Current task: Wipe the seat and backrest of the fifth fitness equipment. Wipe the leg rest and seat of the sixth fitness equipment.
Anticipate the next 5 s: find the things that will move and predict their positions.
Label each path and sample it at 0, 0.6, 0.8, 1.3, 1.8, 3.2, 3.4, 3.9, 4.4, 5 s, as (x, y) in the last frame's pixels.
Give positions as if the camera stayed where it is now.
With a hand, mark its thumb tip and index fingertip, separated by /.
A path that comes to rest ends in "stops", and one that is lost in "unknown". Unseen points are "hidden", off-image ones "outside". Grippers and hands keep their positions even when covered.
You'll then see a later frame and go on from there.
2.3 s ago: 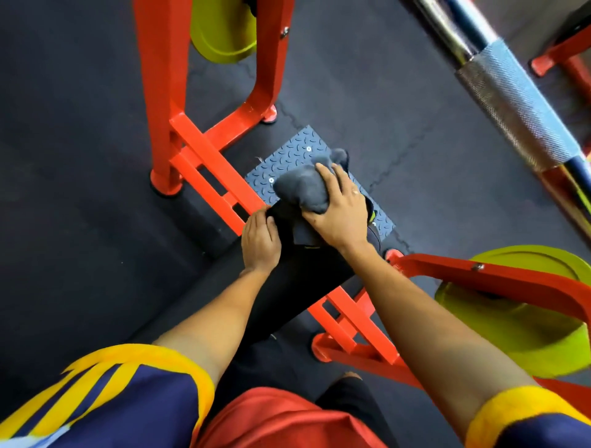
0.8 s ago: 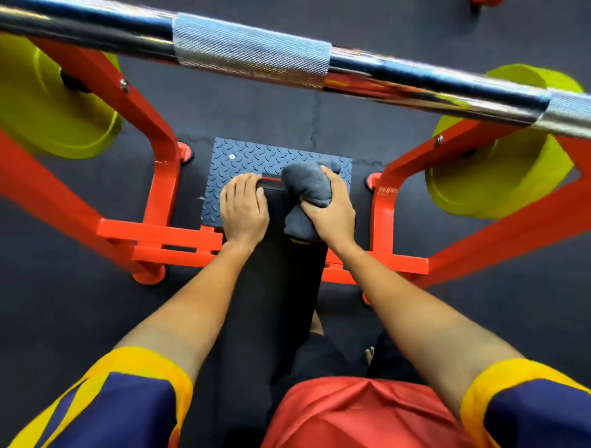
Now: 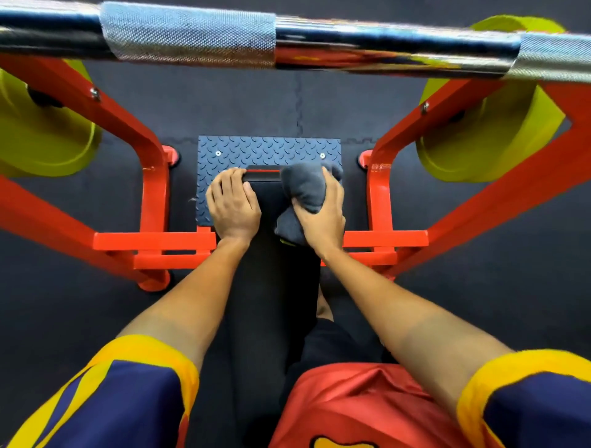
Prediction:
dark grey cloth: (305, 199) (333, 268) (365, 295) (486, 349) outside outside outside outside outside outside
left hand: (242, 185)/(239, 174) (270, 207)/(250, 179) (328, 241)/(319, 228) (509, 341)/(477, 322) outside outside outside outside outside outside
right hand: (291, 198)/(323, 167) (325, 270)/(349, 238) (359, 298)/(381, 263) (475, 344)/(510, 323) outside outside outside outside outside outside

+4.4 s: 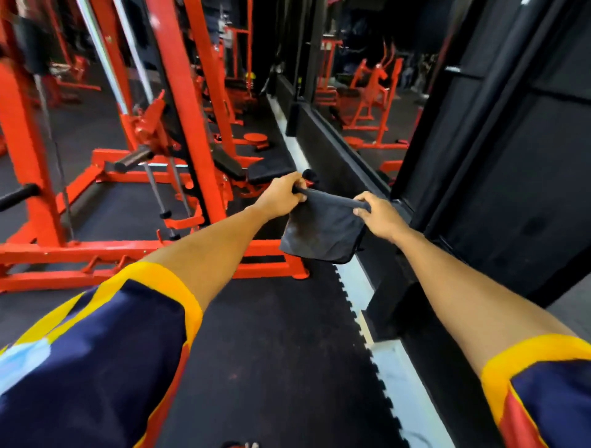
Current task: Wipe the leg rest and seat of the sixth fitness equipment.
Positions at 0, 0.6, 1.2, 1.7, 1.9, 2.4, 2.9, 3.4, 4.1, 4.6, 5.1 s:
dark grey cloth: (323, 227) (342, 176) (351, 168) (346, 152) (344, 154) (344, 160) (339, 170) (324, 184) (324, 189) stops
left hand: (301, 199)/(302, 191) (331, 152)/(331, 149) (344, 162)/(349, 158) (342, 143)/(343, 140) (342, 146)/(342, 142) (341, 150)/(339, 154) (322, 164)/(323, 169) (315, 181)/(314, 186) (313, 187)/(314, 194) stops
right hand: (356, 210)/(354, 206) (366, 164)/(363, 165) (371, 160)/(363, 157) (349, 137)/(347, 147) (341, 148)/(344, 148) (341, 153)/(343, 157) (338, 166)/(343, 168) (323, 183)/(327, 181) (321, 190)/(325, 187) stops

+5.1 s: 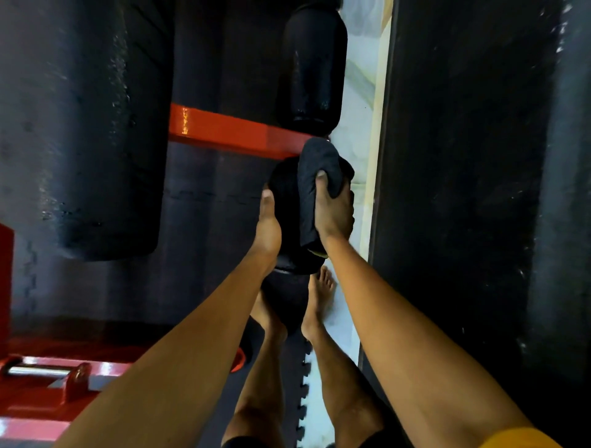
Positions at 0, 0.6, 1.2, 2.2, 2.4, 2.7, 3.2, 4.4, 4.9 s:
dark grey cloth: (319, 192) (311, 195) (313, 182) (309, 243) (314, 179) (308, 247) (317, 194) (309, 196) (314, 189)
left hand: (270, 185)/(279, 191) (260, 189)/(287, 193) (266, 196)/(271, 192) (265, 193)/(277, 203) (294, 202)/(278, 201) (258, 193)/(279, 204) (249, 197)/(272, 198) (261, 197)/(273, 202) (251, 203)/(266, 208)
right hand: (323, 174)/(339, 175) (303, 180)/(325, 161) (300, 170)/(330, 151) (290, 250)/(317, 219) (295, 182)/(322, 158) (284, 258)/(313, 224) (308, 181)/(336, 165) (294, 193)/(320, 170) (295, 176)/(322, 155)

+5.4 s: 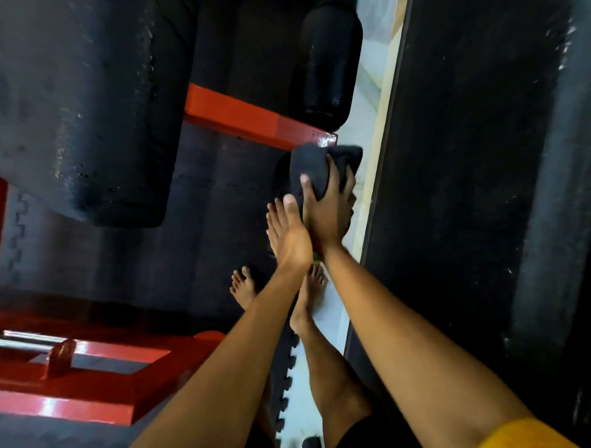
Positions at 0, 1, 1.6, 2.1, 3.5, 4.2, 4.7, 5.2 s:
dark grey cloth: (320, 183) (306, 255) (305, 242) (326, 191) (307, 215) (310, 218) (359, 173) (349, 103)
left hand: (282, 195)/(273, 197) (254, 183)/(286, 196) (259, 176)/(294, 194) (267, 186)/(293, 189) (255, 181)/(283, 193) (275, 199)/(295, 204) (316, 136)/(351, 162) (322, 76)/(319, 88)
right hand: (306, 177)/(328, 158) (292, 258)/(312, 235) (280, 248)/(317, 220) (334, 162)/(348, 170) (290, 223)/(316, 198) (299, 223)/(316, 191) (336, 173)/(366, 151) (377, 92)/(370, 95)

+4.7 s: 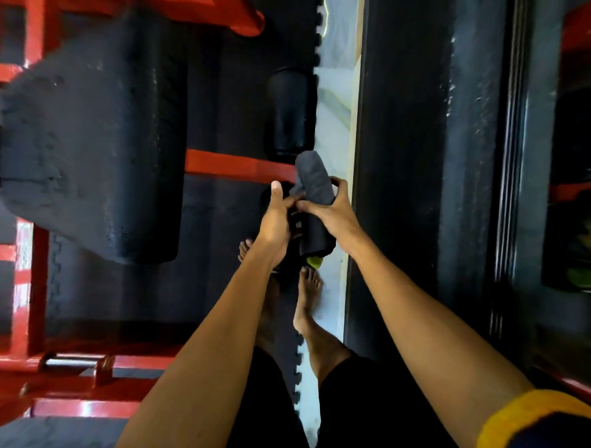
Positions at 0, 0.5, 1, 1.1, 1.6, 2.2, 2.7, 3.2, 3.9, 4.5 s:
dark grey cloth: (315, 203) (303, 152) (296, 119) (291, 116) (292, 100) (295, 107) (299, 96) (296, 129) (298, 117) (297, 122)
left hand: (278, 183)/(308, 196) (280, 137)/(281, 141) (260, 142)/(259, 142) (255, 121)/(256, 123) (259, 90)/(280, 99) (258, 86)/(268, 101) (260, 82)/(270, 97) (269, 79)/(290, 105) (261, 85)/(282, 102) (256, 94)/(281, 103)
right hand: (298, 205)/(321, 184) (320, 145)/(317, 145) (297, 89)/(293, 80) (292, 88)/(300, 78) (285, 69)/(307, 54) (288, 86)/(310, 72) (272, 92)/(311, 74) (283, 137)/(302, 113) (284, 121)/(301, 97) (281, 130)/(300, 104)

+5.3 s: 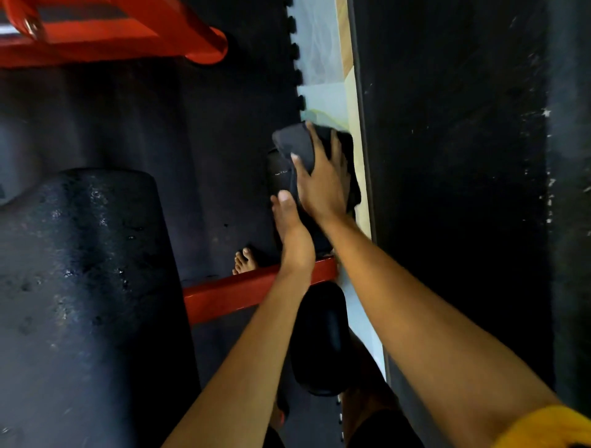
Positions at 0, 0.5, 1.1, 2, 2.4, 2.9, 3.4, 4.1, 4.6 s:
dark grey cloth: (314, 166) (320, 226) (322, 170) (320, 180) (326, 230) (321, 189) (324, 168) (323, 167) (331, 230)
left hand: (280, 187)/(278, 191) (256, 189)/(282, 185) (272, 183)/(277, 190) (281, 183)/(273, 188) (256, 187)/(283, 194) (260, 193)/(263, 195) (294, 187)/(269, 185) (288, 188)/(271, 187) (304, 209)/(287, 201)
right hand: (295, 155)/(312, 123) (302, 239)/(313, 199) (308, 155)/(326, 141) (296, 172)/(310, 137) (296, 253)/(325, 214) (299, 195)/(316, 159) (309, 152)/(317, 128) (309, 167)/(309, 129) (313, 256)/(315, 216)

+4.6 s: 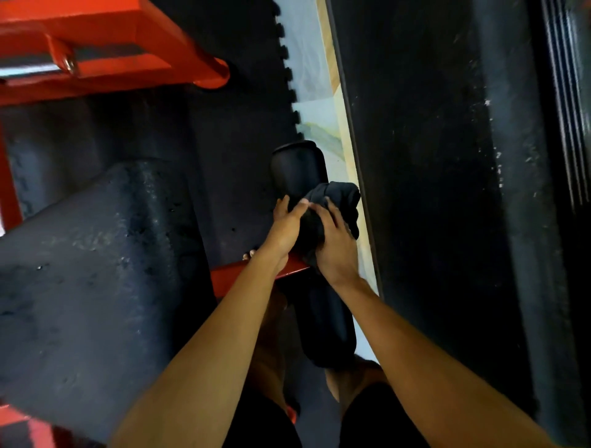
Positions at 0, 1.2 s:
dark grey cloth: (328, 214) (155, 308)
left hand: (304, 196)/(289, 193) (65, 284)/(67, 256)
right hand: (314, 238)/(314, 203) (148, 315)/(183, 267)

